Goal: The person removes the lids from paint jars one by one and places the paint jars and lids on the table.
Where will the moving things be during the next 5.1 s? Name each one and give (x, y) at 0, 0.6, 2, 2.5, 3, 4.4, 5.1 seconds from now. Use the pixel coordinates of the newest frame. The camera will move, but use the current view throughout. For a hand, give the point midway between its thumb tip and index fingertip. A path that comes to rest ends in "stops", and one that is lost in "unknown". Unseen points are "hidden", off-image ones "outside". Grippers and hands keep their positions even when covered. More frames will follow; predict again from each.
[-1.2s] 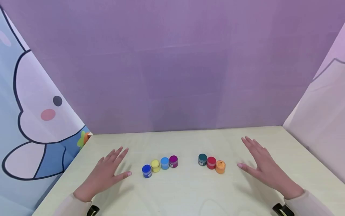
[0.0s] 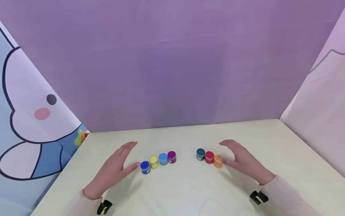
orange paint jar: (218, 164) (218, 162) (210, 160) (197, 157) (188, 157) (182, 166) (183, 168)
orange jar lid: (218, 158) (219, 158) (213, 156) (200, 153) (191, 153) (186, 160) (187, 162)
left hand: (137, 153) (146, 155) (159, 154) (171, 158) (179, 162) (184, 168) (186, 169)
right hand: (220, 153) (215, 160) (209, 158) (196, 154) (186, 155) (180, 164) (182, 168)

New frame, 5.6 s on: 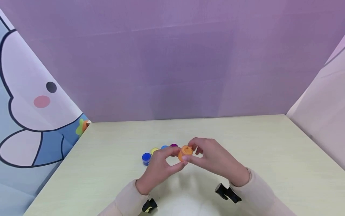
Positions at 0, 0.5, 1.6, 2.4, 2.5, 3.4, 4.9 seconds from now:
orange paint jar: (183, 156) (185, 160) stops
orange jar lid: (187, 151) (189, 154) stops
left hand: (186, 159) (186, 162) (187, 161) (188, 162) (187, 163) (190, 165) (189, 162)
right hand: (183, 157) (185, 158) (186, 159) (184, 160) stops

